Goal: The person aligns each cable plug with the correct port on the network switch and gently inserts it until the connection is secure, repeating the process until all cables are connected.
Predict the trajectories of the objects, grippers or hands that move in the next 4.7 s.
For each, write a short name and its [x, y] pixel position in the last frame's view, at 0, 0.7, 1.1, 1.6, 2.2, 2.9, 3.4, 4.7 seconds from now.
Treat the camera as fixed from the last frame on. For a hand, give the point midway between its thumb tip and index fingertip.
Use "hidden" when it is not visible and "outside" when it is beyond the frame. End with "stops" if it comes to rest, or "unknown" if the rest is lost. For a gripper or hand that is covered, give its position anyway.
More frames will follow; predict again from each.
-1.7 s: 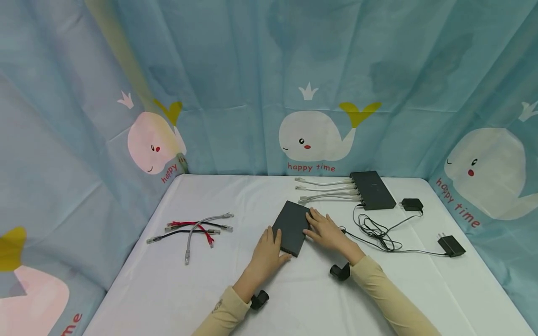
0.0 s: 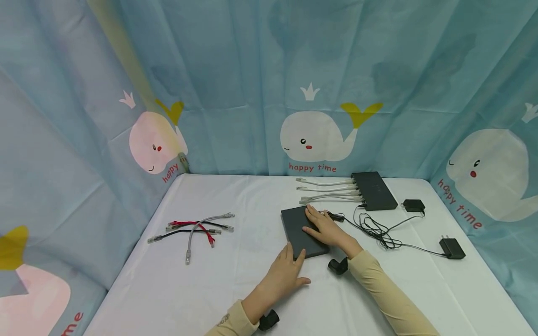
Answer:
gray ethernet cable: [197, 225] [197, 225] [197, 225] [197, 225] [197, 225] [197, 225] [197, 225] [221, 217]
left hand: [302, 268] [309, 271] [313, 270] [318, 269] [308, 259] [279, 243] [249, 225] [218, 217]
right hand: [300, 221] [299, 220] [298, 218] [298, 218] [300, 222] [305, 232] unknown

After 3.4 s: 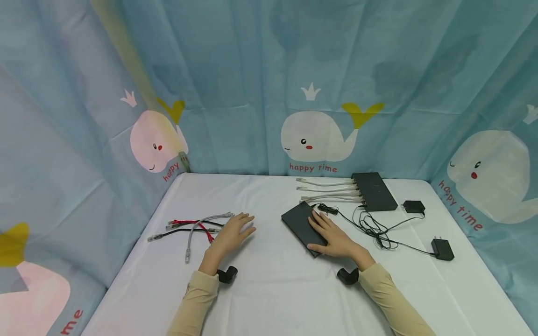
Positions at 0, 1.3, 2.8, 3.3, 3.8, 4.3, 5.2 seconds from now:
gray ethernet cable: [197, 224] [221, 216] [246, 222] [257, 228] [273, 235] [285, 245] [291, 269]
left hand: [248, 225] [217, 217] [239, 224] [252, 231] [269, 239] [285, 247] [299, 258]

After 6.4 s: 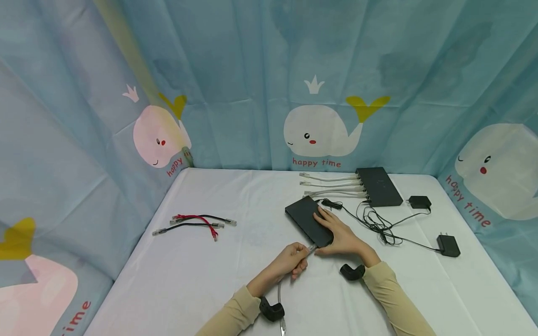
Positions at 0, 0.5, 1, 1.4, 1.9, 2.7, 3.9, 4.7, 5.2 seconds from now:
gray ethernet cable: [281, 279] [280, 279] [280, 278] [283, 277] [283, 276] [284, 276] [295, 277] [299, 273] [294, 275]
left hand: [305, 255] [304, 252] [306, 249] [308, 249] [307, 247] [308, 247] [318, 248] [320, 244] [308, 238]

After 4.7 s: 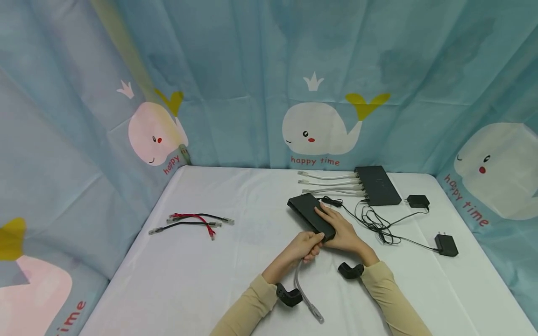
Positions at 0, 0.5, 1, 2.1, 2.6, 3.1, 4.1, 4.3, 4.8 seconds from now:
black ethernet cable: [183, 223] [183, 223] [183, 223] [183, 223] [177, 225] [177, 225] [179, 236] [181, 234] [194, 241]
left hand: [319, 243] [307, 238] [276, 223] [222, 221] [202, 223] [204, 226] [205, 217] [209, 216] [223, 217]

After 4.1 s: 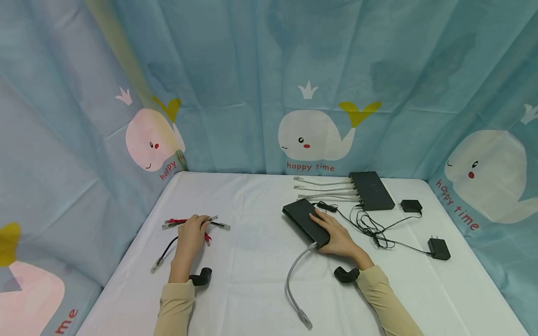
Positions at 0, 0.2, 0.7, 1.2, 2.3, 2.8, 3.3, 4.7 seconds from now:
black ethernet cable: [175, 240] [178, 238] [190, 245] [206, 250] [269, 224] [238, 261] [251, 257] [296, 234]
left hand: [202, 221] [206, 221] [219, 221] [236, 223] [265, 225] [277, 230] [287, 235] [297, 237]

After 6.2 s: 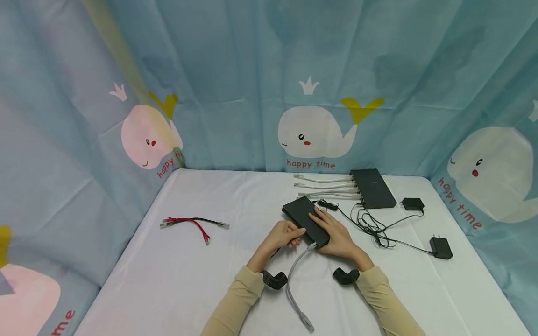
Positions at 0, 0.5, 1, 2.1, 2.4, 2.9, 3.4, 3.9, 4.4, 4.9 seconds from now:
left hand: [298, 234] [299, 235] [296, 236] [275, 237] [266, 234] [250, 234] [233, 235] [212, 238] [199, 241] [198, 237]

